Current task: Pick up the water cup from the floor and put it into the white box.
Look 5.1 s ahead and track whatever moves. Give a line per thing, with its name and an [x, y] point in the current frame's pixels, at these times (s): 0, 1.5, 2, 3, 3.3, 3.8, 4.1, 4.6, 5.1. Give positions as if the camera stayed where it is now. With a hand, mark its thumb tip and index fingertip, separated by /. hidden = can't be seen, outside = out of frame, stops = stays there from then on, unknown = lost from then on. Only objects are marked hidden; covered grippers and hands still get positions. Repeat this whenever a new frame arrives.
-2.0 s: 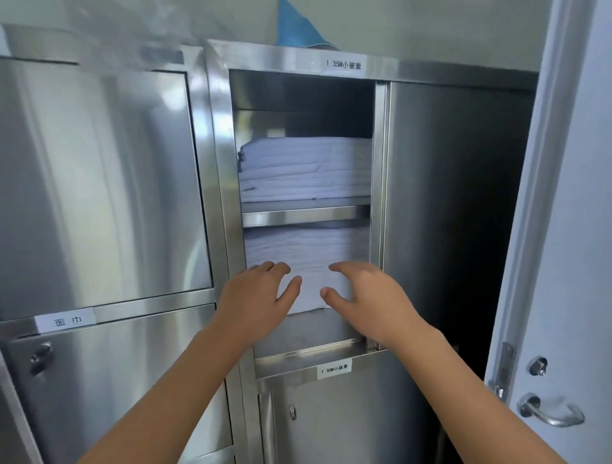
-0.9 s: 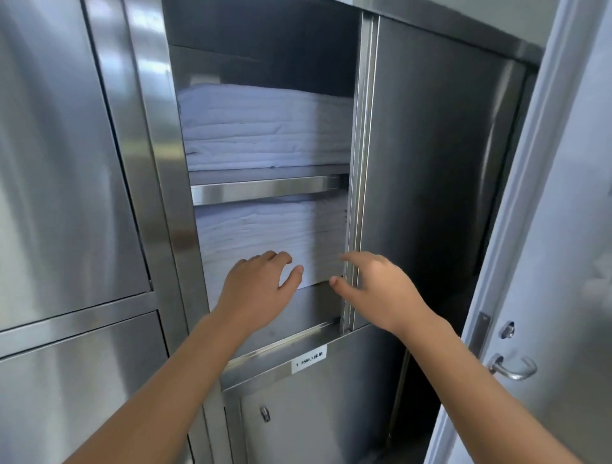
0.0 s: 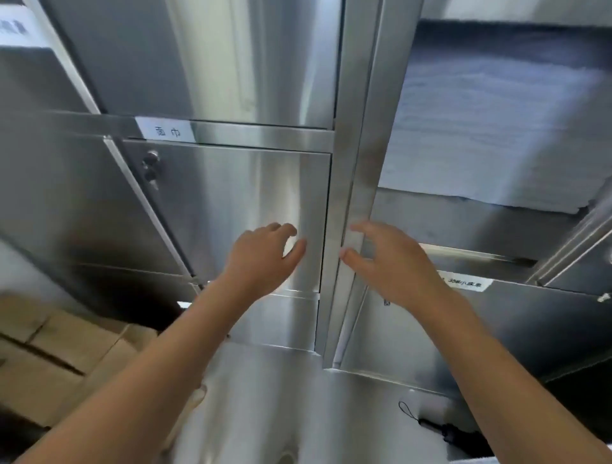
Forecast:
left hand: [304, 238]/[295, 233] outside outside outside outside outside outside outside outside
right hand: [340, 245]/[350, 223] outside outside outside outside outside outside outside outside

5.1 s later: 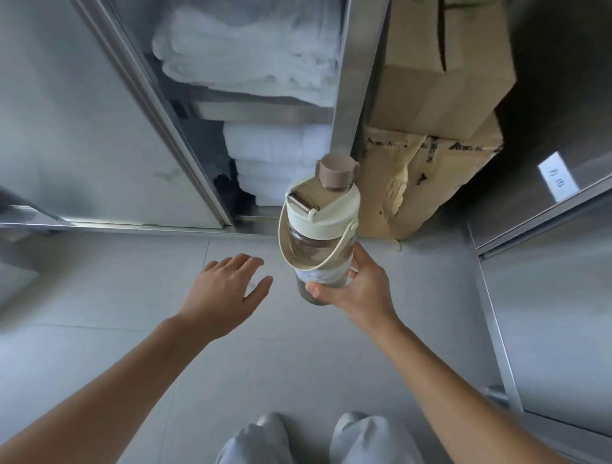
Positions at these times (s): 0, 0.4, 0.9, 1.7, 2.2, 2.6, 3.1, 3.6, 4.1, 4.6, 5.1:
clear water bottle with cream lid: [321, 237] hidden hidden hidden hidden hidden hidden hidden hidden outside outside

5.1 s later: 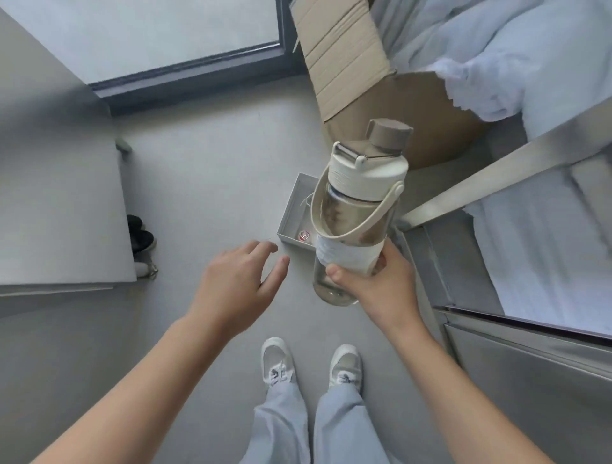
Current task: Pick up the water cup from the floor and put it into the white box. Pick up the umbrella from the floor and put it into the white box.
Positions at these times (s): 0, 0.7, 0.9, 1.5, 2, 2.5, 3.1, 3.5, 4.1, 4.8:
clear water bottle with cream lid: [353, 220] [330, 184] [334, 184] [319, 211] [311, 216] [313, 212] stops
left hand: [284, 258]/[276, 251] [297, 204]/[292, 196] [298, 207]/[295, 203] [304, 222]/[301, 219] [296, 230]/[292, 230] [291, 223]/[289, 221] [293, 219]/[290, 217] [295, 214]/[289, 207] [292, 140]/[268, 151] unknown
right hand: [327, 268]/[350, 242] [320, 210]/[331, 192] [322, 211]/[334, 193] [314, 233]/[324, 218] [310, 237]/[319, 219] [309, 231]/[321, 216] [315, 221]/[330, 201] [319, 216]/[332, 196] [336, 146]/[347, 114] unknown

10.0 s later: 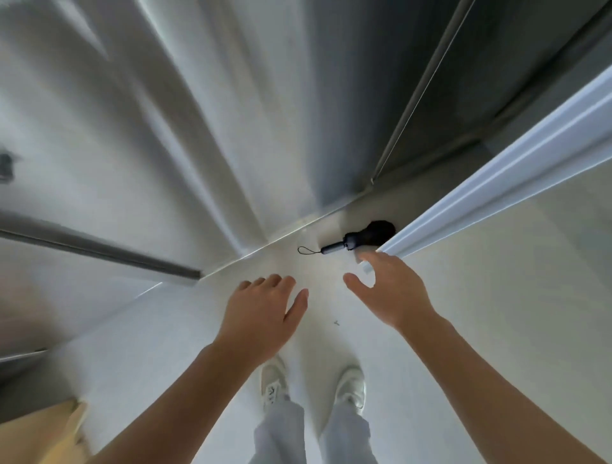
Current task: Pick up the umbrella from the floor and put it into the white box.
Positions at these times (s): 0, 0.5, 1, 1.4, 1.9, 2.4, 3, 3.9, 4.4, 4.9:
black folding umbrella: [365, 237] [365, 237] [365, 237] [365, 237] [360, 239] [327, 256] [330, 254] [312, 294] [335, 322] hidden
left hand: [304, 289]/[292, 288] [306, 305]/[299, 304] [311, 271]/[306, 268] [314, 265]/[311, 262] [311, 263]/[309, 261] [293, 265]/[292, 263] [299, 264]/[299, 259] [272, 290]/[268, 289] [223, 344]/[219, 324] unknown
right hand: [348, 273]/[358, 255] [338, 304]/[346, 293] [329, 259]/[335, 245] [331, 263]/[334, 248] [334, 255]/[334, 246] [304, 267]/[303, 260] [325, 263]/[327, 248] [307, 298]/[313, 296] [319, 325]/[336, 328] unknown

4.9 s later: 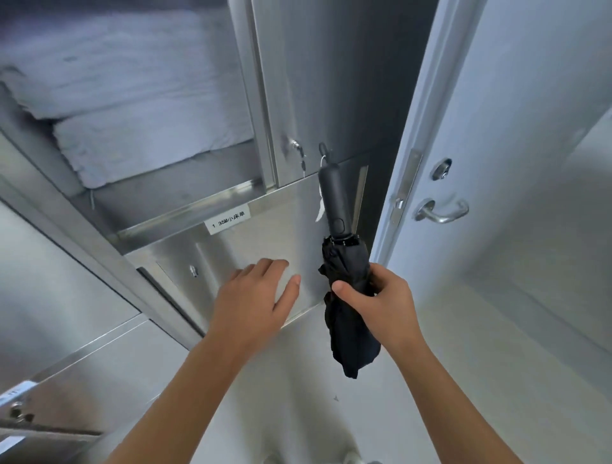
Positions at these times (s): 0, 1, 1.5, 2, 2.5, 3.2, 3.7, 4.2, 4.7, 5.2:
black folding umbrella: [347, 277] outside hidden hidden hidden hidden hidden hidden hidden hidden
left hand: [293, 277]/[284, 270] outside unknown
right hand: [337, 285]/[344, 275] outside unknown

